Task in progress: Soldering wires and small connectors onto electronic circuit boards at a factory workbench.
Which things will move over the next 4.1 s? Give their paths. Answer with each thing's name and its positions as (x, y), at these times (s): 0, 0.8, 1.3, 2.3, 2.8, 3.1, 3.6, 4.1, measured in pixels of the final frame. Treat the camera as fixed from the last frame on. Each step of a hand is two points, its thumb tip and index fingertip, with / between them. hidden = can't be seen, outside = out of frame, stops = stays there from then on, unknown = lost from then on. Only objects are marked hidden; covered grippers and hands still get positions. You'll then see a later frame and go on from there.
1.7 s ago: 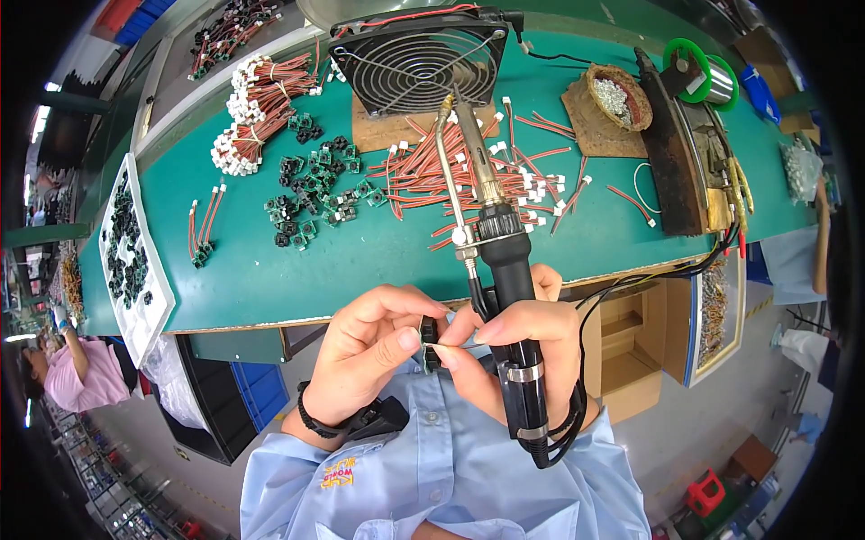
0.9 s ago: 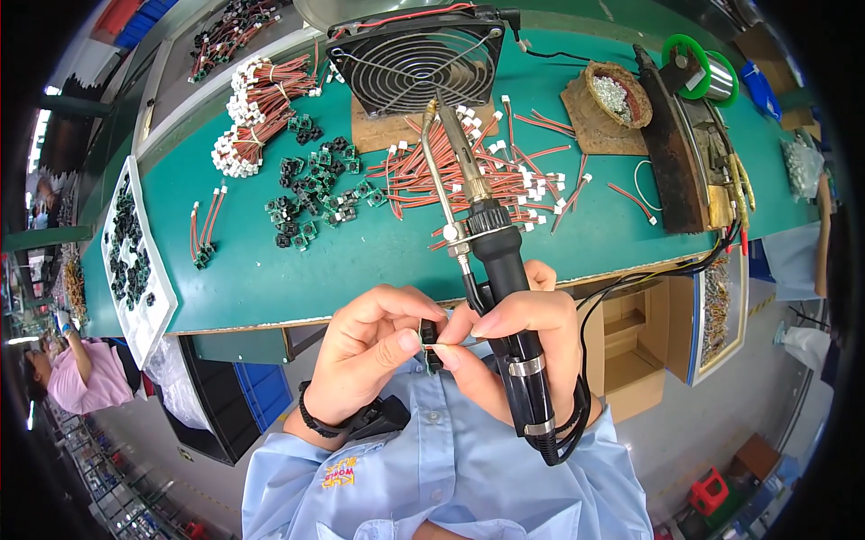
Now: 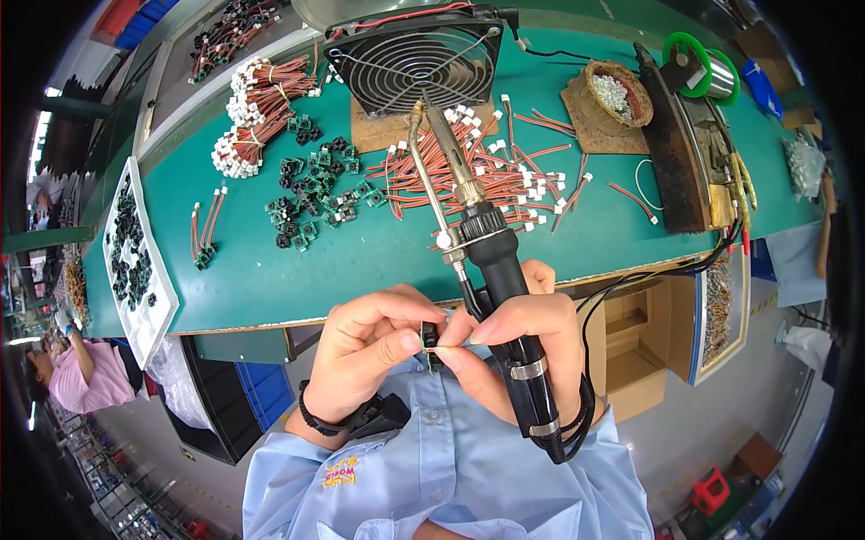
black soldering gun: (491, 243) (485, 252) (485, 257) (493, 266) (494, 257) (494, 252) (493, 252) hidden
right hand: (442, 347)/(475, 329) (445, 352)/(472, 336) (447, 355)/(474, 345) (457, 368)/(471, 347) (450, 345)/(486, 338) stops

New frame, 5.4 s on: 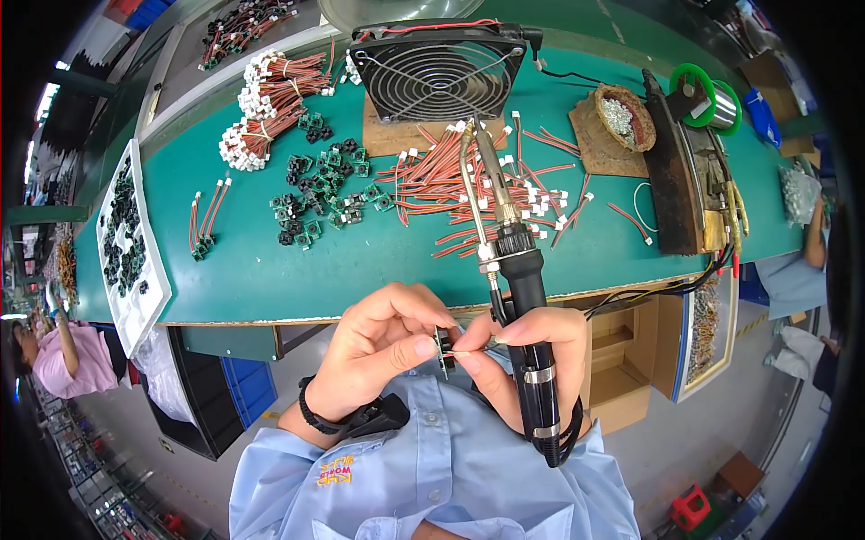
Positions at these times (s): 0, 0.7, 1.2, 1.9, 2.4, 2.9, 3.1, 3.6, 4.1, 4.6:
black soldering gun: (519, 259) (529, 247) (541, 252) (536, 263) (648, 255) (537, 369) (536, 368) (534, 367) (538, 362) (638, 233)
small green circuit board: (443, 350) (438, 327) (432, 313) (425, 294) (395, 296) (406, 296) (410, 298) (412, 299) (414, 297) (398, 306)
red wire lead with white connector: (473, 351) (476, 333) (484, 329) (474, 317) (432, 291) (429, 284) (431, 286) (432, 288) (435, 287) (444, 320)
left hand: (430, 348)/(437, 327) (444, 344)/(450, 316) (458, 343)/(456, 318) (451, 301)/(445, 292) (426, 294)/(410, 281) (422, 291)/(408, 281) (426, 295)/(415, 281) (428, 299)/(422, 280) (428, 300)/(421, 281) (431, 323)/(421, 301)
right hand: (459, 352)/(508, 328) (458, 343)/(516, 307) (468, 344)/(523, 310) (470, 320)/(523, 310) (624, 267)/(652, 232) (528, 413)/(547, 375) unknown

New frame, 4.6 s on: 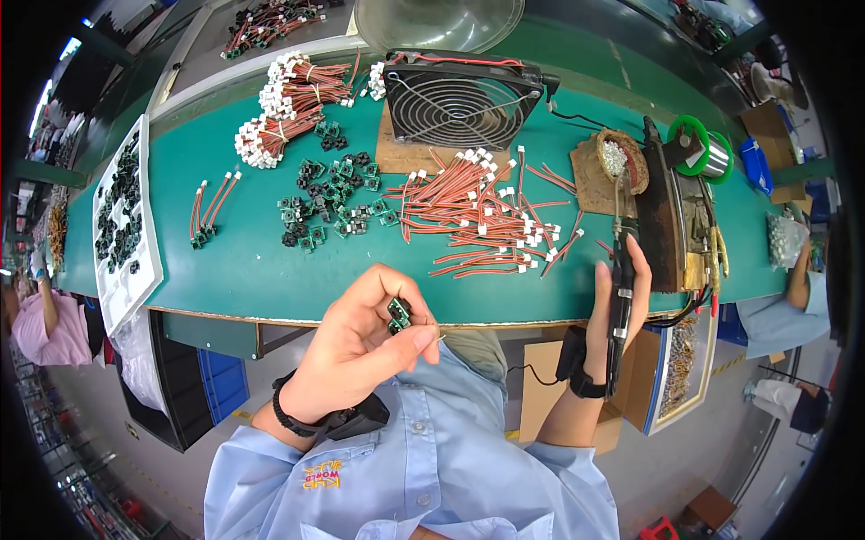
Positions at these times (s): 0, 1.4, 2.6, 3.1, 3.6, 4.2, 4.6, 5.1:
black soldering gun: (623, 267) (554, 260) (542, 268) (545, 266) (548, 275) (544, 278) stops
small green circuit board: (399, 316) (437, 315) (441, 349) (442, 348) (451, 352) stops
red wire lead with white connector: (441, 332) (468, 309) (492, 350) (495, 350) (487, 354) (486, 357) stops
left hand: (428, 334)/(421, 313) (449, 330)/(450, 292) (464, 375)/(457, 335) (447, 358)/(462, 300) (437, 346)/(458, 323) stops
right hand: (605, 264)/(627, 238) (479, 323)/(535, 302) (469, 357)/(531, 318) (473, 355)/(535, 317) (461, 359)/(527, 335) (451, 367)/(515, 339) (459, 363)/(523, 338) (453, 359)/(519, 339)

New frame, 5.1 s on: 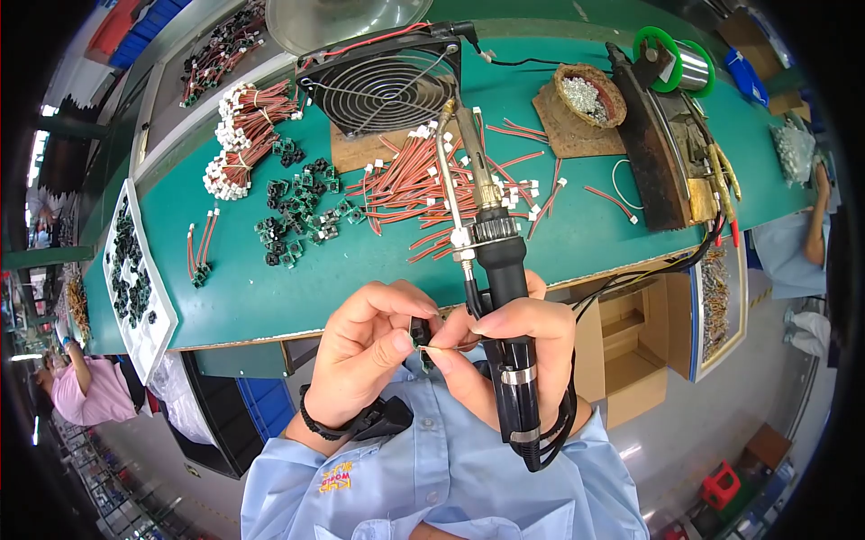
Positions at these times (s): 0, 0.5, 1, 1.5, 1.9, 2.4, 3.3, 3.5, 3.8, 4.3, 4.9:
black soldering gun: (500, 247) (497, 245) (495, 243) (494, 242) (491, 240) (490, 239) (489, 237) (484, 238) (482, 240) (483, 245) (494, 240)

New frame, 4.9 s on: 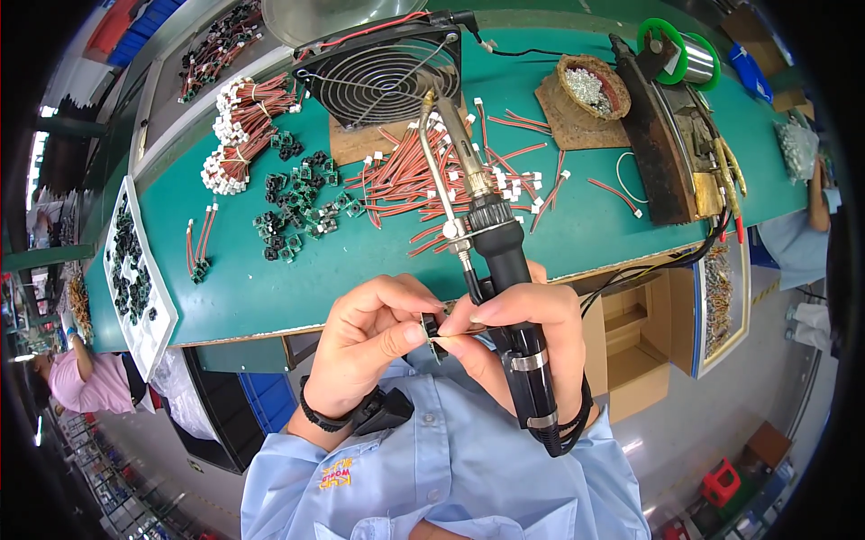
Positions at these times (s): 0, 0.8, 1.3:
black soldering gun: (496, 234) (476, 246) (492, 245)

